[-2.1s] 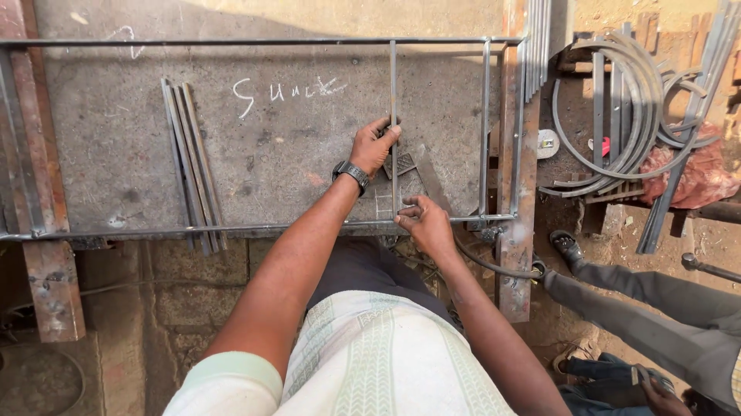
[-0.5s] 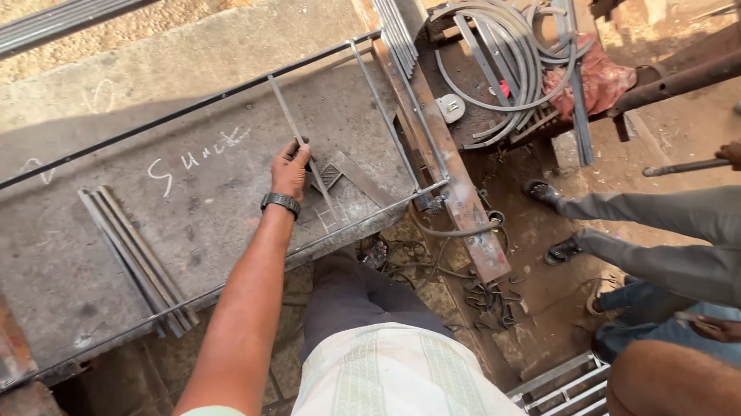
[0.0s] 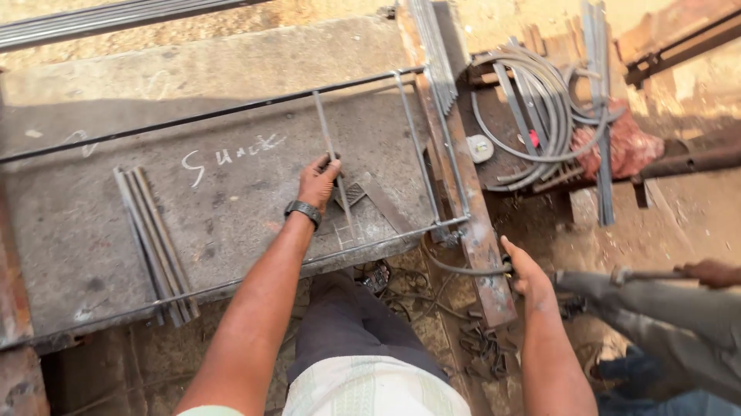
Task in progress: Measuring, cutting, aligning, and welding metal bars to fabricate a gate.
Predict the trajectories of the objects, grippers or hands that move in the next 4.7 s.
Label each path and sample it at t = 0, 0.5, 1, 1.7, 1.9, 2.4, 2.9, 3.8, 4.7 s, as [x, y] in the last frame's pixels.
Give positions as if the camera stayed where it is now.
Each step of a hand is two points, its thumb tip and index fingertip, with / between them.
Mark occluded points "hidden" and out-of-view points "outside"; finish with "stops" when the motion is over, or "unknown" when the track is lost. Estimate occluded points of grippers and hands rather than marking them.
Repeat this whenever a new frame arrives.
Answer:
straight square metal bar: [333, 162] [333, 168] [329, 171] [328, 165] [325, 160] [321, 154] [319, 152] [323, 154] [329, 162]
blue and black welding electrode holder: [509, 268] [535, 259] [540, 258] [348, 119] [341, 113] [332, 113] [332, 113] [335, 116] [400, 276]
right hand: [503, 236]/[490, 251] [530, 256]/[534, 250] [521, 294]/[533, 251] [338, 171]/[369, 128] [335, 161]/[365, 122] [326, 157]/[353, 110] [327, 158]/[350, 115] [330, 160]/[356, 118] [384, 324]/[403, 281]

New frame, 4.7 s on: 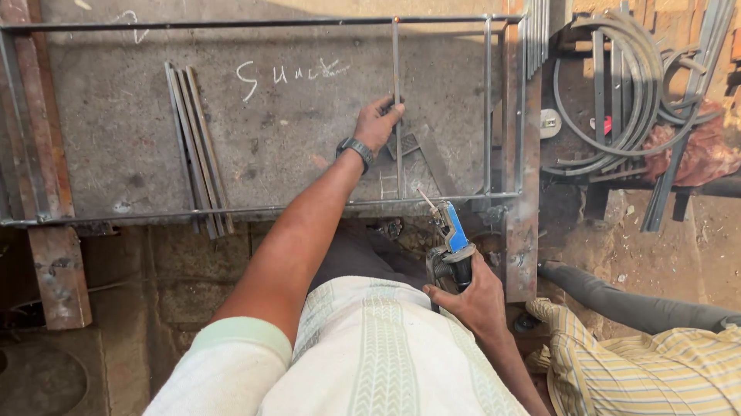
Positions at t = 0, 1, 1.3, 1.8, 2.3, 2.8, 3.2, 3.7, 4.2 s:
blue and black welding electrode holder: [456, 247] [438, 256] [438, 258] [436, 259] [522, 256] [586, 251] [544, 242] stops
white tape measure: [549, 122] [549, 122] [549, 122] [549, 122] [549, 122] [549, 122] [549, 122] [549, 122] [434, 208]
left hand: [403, 108]/[404, 101] [407, 108]/[407, 102] [406, 109]/[406, 102] [404, 109]/[406, 103] [405, 109]/[407, 103] [406, 108]/[408, 102] [402, 105]/[402, 99] [404, 155]/[390, 133] [405, 197]/[403, 210]
right hand: [429, 289]/[455, 251] [415, 298]/[455, 249] [416, 299]/[456, 249] [415, 298]/[449, 249] [478, 278]/[517, 256] [586, 240]/[599, 245] [569, 202]/[580, 205] [552, 130]/[547, 106] [420, 222]/[438, 186]

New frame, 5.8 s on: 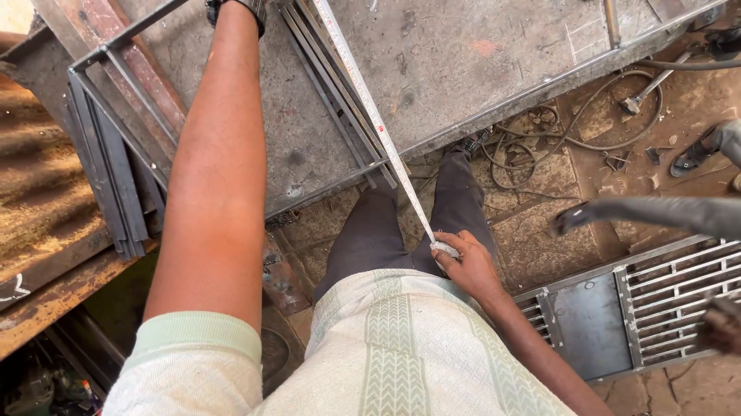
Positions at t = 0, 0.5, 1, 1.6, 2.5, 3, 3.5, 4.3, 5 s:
white tape measure: [445, 250] [445, 249] [448, 253] [592, 233] outside outside stops
right hand: [435, 253]/[435, 235] [436, 252]/[434, 234] [439, 257]/[439, 239] [593, 233]/[621, 209] outside outside outside outside outside

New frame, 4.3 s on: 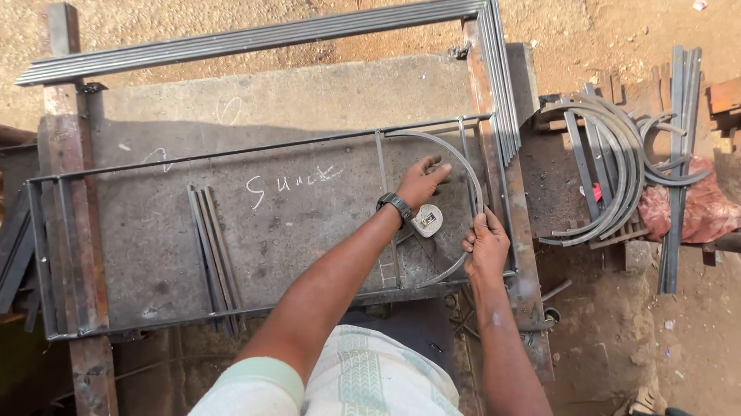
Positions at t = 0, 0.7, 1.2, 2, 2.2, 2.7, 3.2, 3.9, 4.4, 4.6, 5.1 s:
left hand: [449, 168]/[441, 158] [464, 162]/[454, 161] [460, 163]/[451, 162] [459, 164]/[448, 161] [458, 164]/[447, 161] [459, 164]/[449, 160] [458, 163]/[449, 160] [458, 162]/[449, 160] [457, 163]/[450, 161] [457, 162]/[450, 161] [465, 175]/[457, 170]
right hand: [481, 213]/[478, 205] [476, 216]/[474, 208] [471, 216]/[471, 207] [456, 235]/[473, 227] [459, 235]/[471, 230] [462, 237]/[473, 231] [426, 283]/[437, 263] [419, 285]/[432, 270] stops

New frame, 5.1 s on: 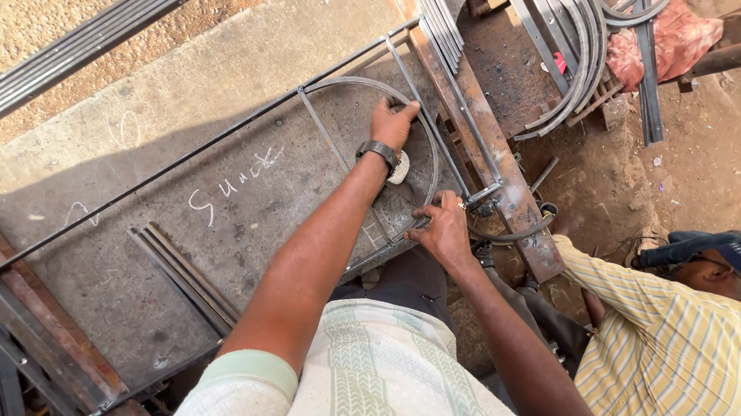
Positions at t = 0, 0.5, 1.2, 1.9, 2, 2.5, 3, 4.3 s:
blue and black welding electrode holder: [549, 210] [549, 210] [549, 210] [549, 210] [549, 210] [549, 210] [547, 211] [479, 192]
left hand: [415, 104]/[404, 101] [428, 117]/[416, 114] [429, 113]/[416, 116] [423, 116]/[417, 118] [424, 115]/[418, 118] [424, 112]/[415, 114] [422, 106]/[416, 114] [419, 101]/[411, 115]
right hand: [406, 238]/[417, 216] [405, 240]/[413, 215] [408, 238]/[416, 213] [406, 239]/[414, 213] [407, 239]/[415, 213] [416, 232]/[430, 202] [556, 195]/[551, 209] [447, 231]/[485, 201]

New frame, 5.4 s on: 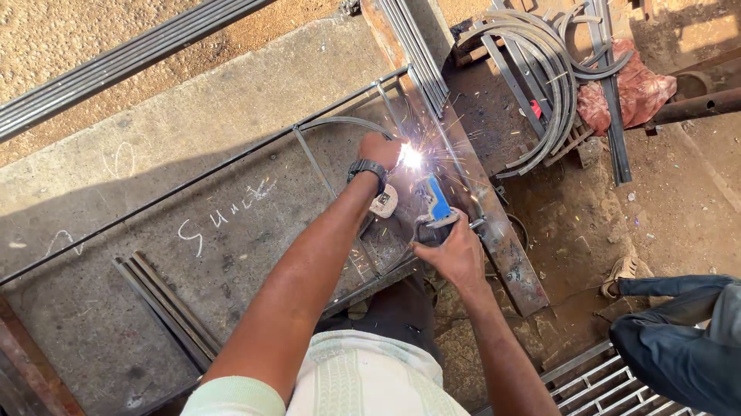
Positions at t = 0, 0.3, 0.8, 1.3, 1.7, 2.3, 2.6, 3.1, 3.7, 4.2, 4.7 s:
blue and black welding electrode holder: [437, 214] [436, 214] [435, 213] [455, 216] [458, 224] [470, 245] [467, 240] [461, 238] [456, 204] [375, 158] [390, 151]
semicircular metal bar: [415, 173] [414, 174] [417, 172] [424, 182] [423, 180] [414, 174] [410, 172] [410, 170] [412, 171] [394, 169] [394, 164]
left hand: [407, 141]/[392, 147] [405, 142]/[392, 147] [405, 141]/[391, 150] [406, 141]/[394, 153] [407, 136]/[394, 151] [329, 110]/[347, 119] [317, 114]/[334, 120] [319, 113]/[335, 123] [339, 121]/[346, 123] [340, 134]/[359, 127] [322, 112]/[341, 126]
right hand: [414, 247]/[453, 216] [413, 246]/[454, 211] [413, 246]/[452, 211] [419, 245]/[457, 215] [423, 252]/[463, 225] [429, 272]/[458, 245] [427, 270]/[457, 244] [421, 270]/[454, 240] [421, 247]/[460, 207] [360, 199]/[391, 162] [368, 196]/[399, 160]

